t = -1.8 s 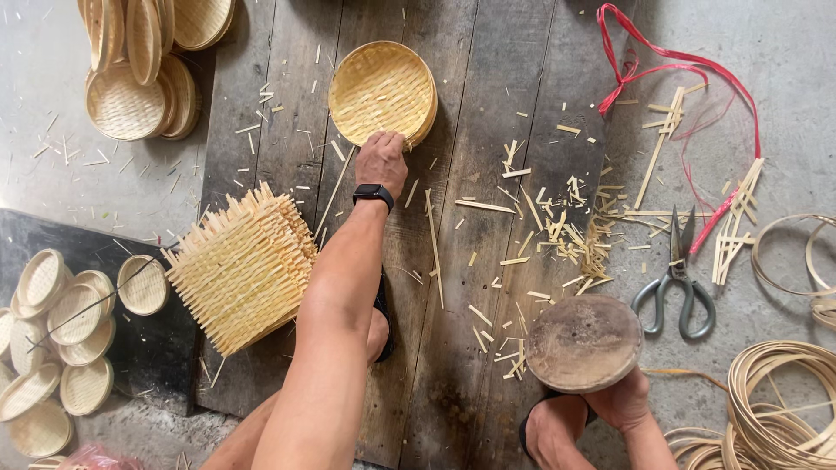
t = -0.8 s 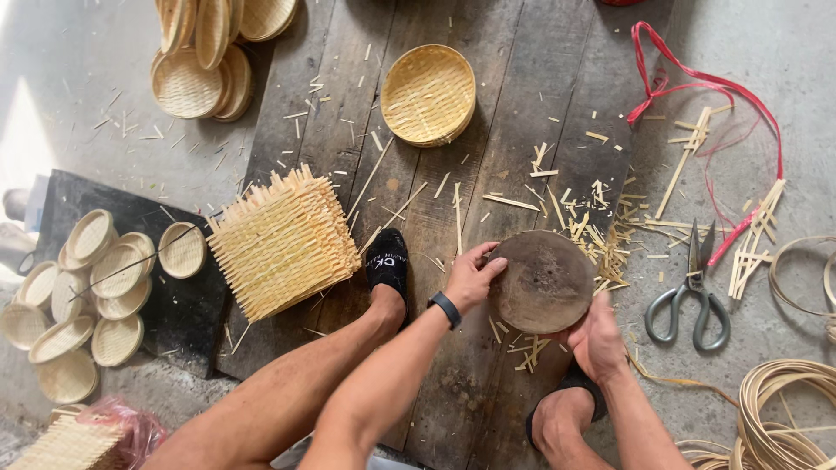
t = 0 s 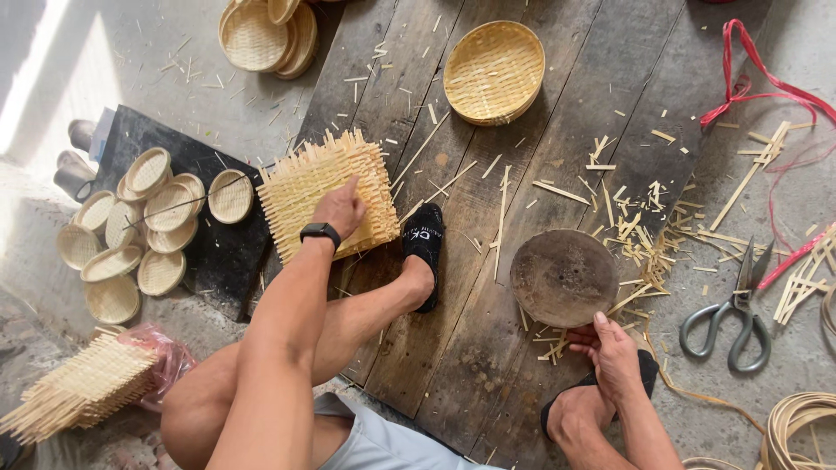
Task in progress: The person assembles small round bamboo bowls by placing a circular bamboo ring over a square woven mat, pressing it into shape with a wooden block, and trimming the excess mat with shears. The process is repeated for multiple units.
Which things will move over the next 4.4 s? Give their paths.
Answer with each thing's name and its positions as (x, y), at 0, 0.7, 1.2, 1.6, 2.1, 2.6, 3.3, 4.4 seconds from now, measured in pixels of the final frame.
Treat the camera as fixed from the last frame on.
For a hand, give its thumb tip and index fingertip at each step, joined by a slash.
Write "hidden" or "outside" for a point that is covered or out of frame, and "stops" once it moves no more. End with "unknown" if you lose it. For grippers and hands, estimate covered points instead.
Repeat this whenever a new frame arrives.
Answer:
stack of square woven mats: (327, 198) (352, 164) (362, 163) stops
woven bamboo mat: (327, 196) (352, 161) (360, 159) (364, 158) (357, 156) (575, 273) (567, 274) (554, 264)
left hand: (364, 211)/(353, 177) (400, 200)/(374, 147) (386, 209)/(363, 169) (379, 214)/(359, 171) (358, 196)/(354, 171) (514, 303)/(560, 300) (513, 256)/(506, 247) (519, 314)/(521, 315)
right hand: (600, 316)/(582, 320) (599, 321)/(580, 324) (601, 321)/(583, 323) (618, 313)/(602, 311) (616, 319)/(601, 315) (656, 312)/(635, 291) (611, 290)/(624, 278) (641, 300)/(663, 294)

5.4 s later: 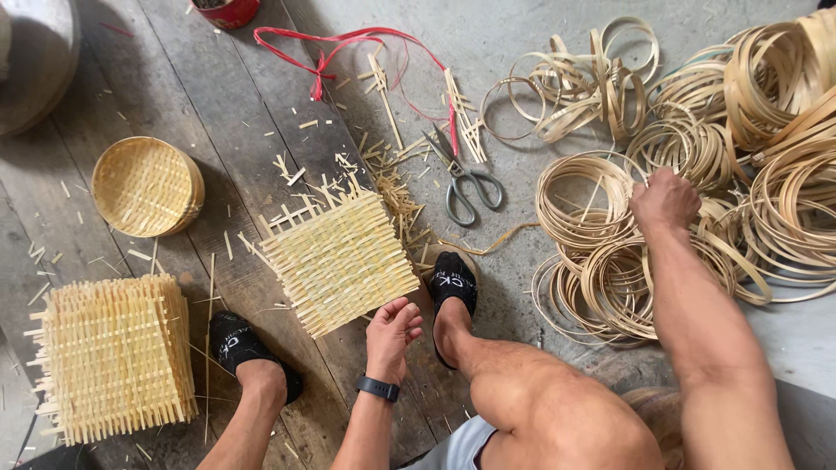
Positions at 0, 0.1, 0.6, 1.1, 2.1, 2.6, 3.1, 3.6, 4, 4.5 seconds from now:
woven bamboo mat: (340, 262) (340, 262) (340, 262) (340, 262) (340, 262) (340, 262) (340, 262) (340, 262) (340, 262) (339, 243)
thin bamboo ring: hidden (588, 189) (458, 314) (417, 341) (335, 281) (349, 261) stops
left hand: (411, 307)/(407, 302) (411, 301)/(408, 294) (359, 255)/(380, 261) (287, 255)/(323, 305) (237, 257)/(256, 276) (301, 275)/(295, 272) (302, 275)/(296, 274) (305, 279)/(300, 278) (306, 278)/(301, 276) (321, 231)/(317, 220)
right hand: (636, 182)/(649, 186) (625, 164)/(636, 166) (387, 253)/(402, 240) (332, 301)/(340, 295) (370, 217)/(368, 234) (382, 236)/(385, 224) (382, 235)/(384, 225) (383, 238)/(387, 229) (390, 239)/(392, 228) (364, 317)/(326, 264)

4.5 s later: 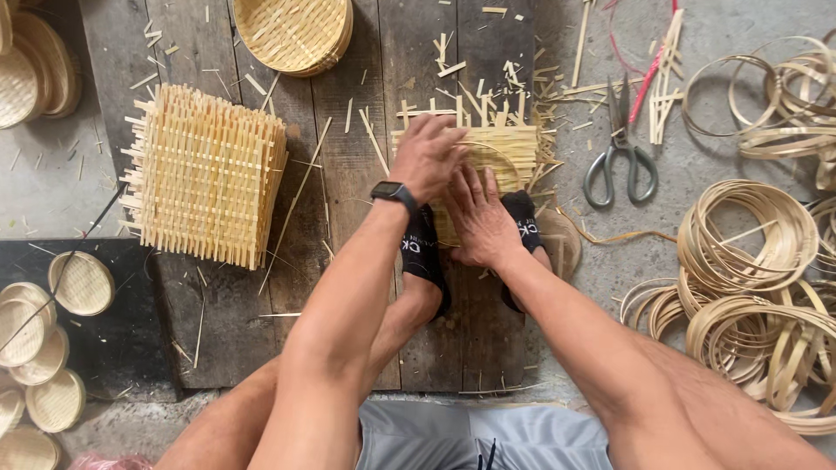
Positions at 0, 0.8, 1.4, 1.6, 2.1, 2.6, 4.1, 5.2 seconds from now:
round wooden block: hidden hidden hidden hidden hidden (466, 168) (472, 193) (470, 190)
woven bamboo mat: (483, 170) (481, 170) (489, 160) (467, 187) (472, 188) (481, 182) stops
metal shears: (619, 144) (619, 144) (619, 144) (619, 144) (619, 144) (619, 144) (528, 173) (535, 174)
left hand: (459, 146)/(458, 131) (465, 149)/(465, 136) (467, 145)/(470, 137) (466, 143)/(464, 139) (464, 134)/(461, 136) (460, 208)/(480, 202) (484, 223)/(471, 162) (501, 224)/(465, 163)
right hand: (456, 253)/(445, 183) (439, 236)/(437, 193) (446, 242)/(442, 191) (474, 149)/(477, 132) (504, 127)/(492, 133) (690, 161)/(690, 159) (555, 188)/(563, 173) (563, 180)/(573, 174)

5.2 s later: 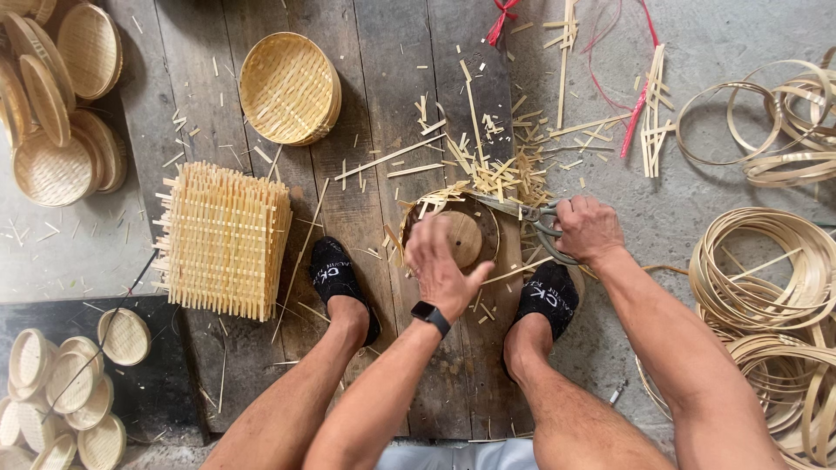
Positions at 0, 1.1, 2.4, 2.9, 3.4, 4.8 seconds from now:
round wooden block: (456, 239) (469, 239) (470, 244) stops
woven bamboo mat: (452, 238) (467, 236) (468, 240) stops
metal shears: (526, 215) (527, 209) (542, 220) stops
left hand: (491, 269)/(447, 215) (477, 278)/(485, 217) (466, 288)/(495, 233) (498, 271)/(478, 216) (491, 273)/(486, 217) (480, 282)/(492, 225)
right hand: (556, 219)/(566, 213) (552, 223)/(572, 209) (570, 223)/(585, 217) (563, 224)/(573, 216) (570, 225)/(581, 221) (565, 223)/(579, 223)

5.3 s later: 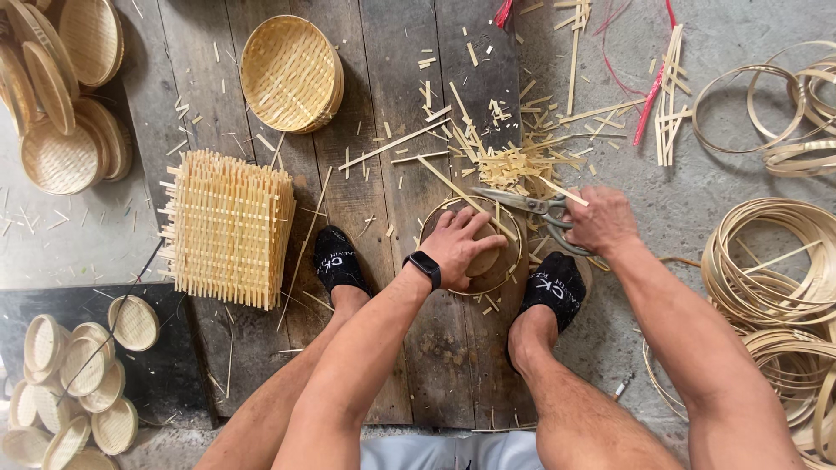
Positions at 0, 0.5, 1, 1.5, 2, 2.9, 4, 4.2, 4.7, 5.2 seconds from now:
round wooden block: (475, 248) (481, 245) (481, 245) (481, 245) (479, 244) (477, 236) (506, 223) (524, 239) (528, 266) (523, 268)
woven bamboo mat: (472, 244) (480, 240) (486, 243) (483, 242) (481, 243) (478, 236) (491, 205) (458, 220) (425, 212) (302, 84)
metal shears: (539, 209) (610, 179) stops
left hand: (462, 282)/(507, 239) (481, 225)/(445, 194) (488, 197)/(484, 191) (441, 201)/(438, 195) (437, 230)/(432, 231) (462, 273)/(455, 264) (463, 217)/(466, 195) (415, 187)/(426, 211) (481, 227)/(466, 201) (335, 133)/(343, 125)
right hand: (567, 216)/(579, 207) (589, 218)/(614, 202) (523, 231)/(528, 228) (524, 239)/(531, 234) (526, 238)/(530, 234) (519, 259)/(515, 255) (513, 245)/(531, 201) (550, 248)/(542, 210) (566, 269)/(541, 251) (554, 274)/(541, 249)

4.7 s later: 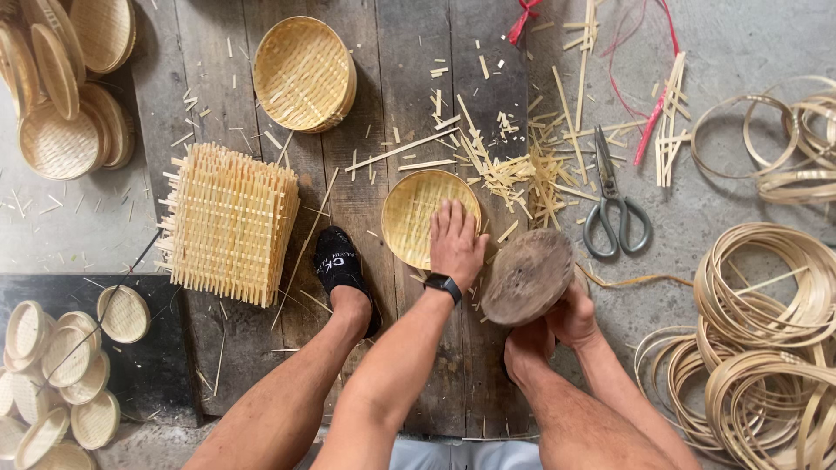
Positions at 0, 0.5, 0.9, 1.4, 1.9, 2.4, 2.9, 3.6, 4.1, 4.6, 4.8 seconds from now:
round wooden block: (528, 277) (522, 278) (523, 281) (519, 271) (461, 236) (462, 235) (462, 235) hidden hidden hidden hidden
woven bamboo mat: (428, 218) (316, 84) (297, 70) stops
woven bamboo mat: hidden hidden hidden hidden (222, 226) (222, 221) (293, 172) (462, 236) (453, 232) stops
thin bamboo ring: hidden hidden hidden hidden hidden hidden hidden hidden hidden (768, 281) (782, 251)
left hand: (482, 236)/(469, 210) (344, 135)/(351, 128) (334, 112)/(337, 104) (429, 186)/(414, 170) (410, 218)/(406, 206) (273, 242)/(242, 230) (334, 231)/(321, 204) (412, 239)/(404, 231) (390, 236)/(365, 220) (372, 221)/(352, 206) (399, 207)/(389, 193)
right hand: (564, 282)/(540, 262) (552, 286)/(540, 261) (555, 287)/(544, 260) (562, 260)/(532, 250) (505, 238)/(497, 237) (523, 252)/(512, 252) (549, 231)/(526, 229) (511, 239)/(515, 227) (666, 247)/(689, 234) (826, 308)/outside outside

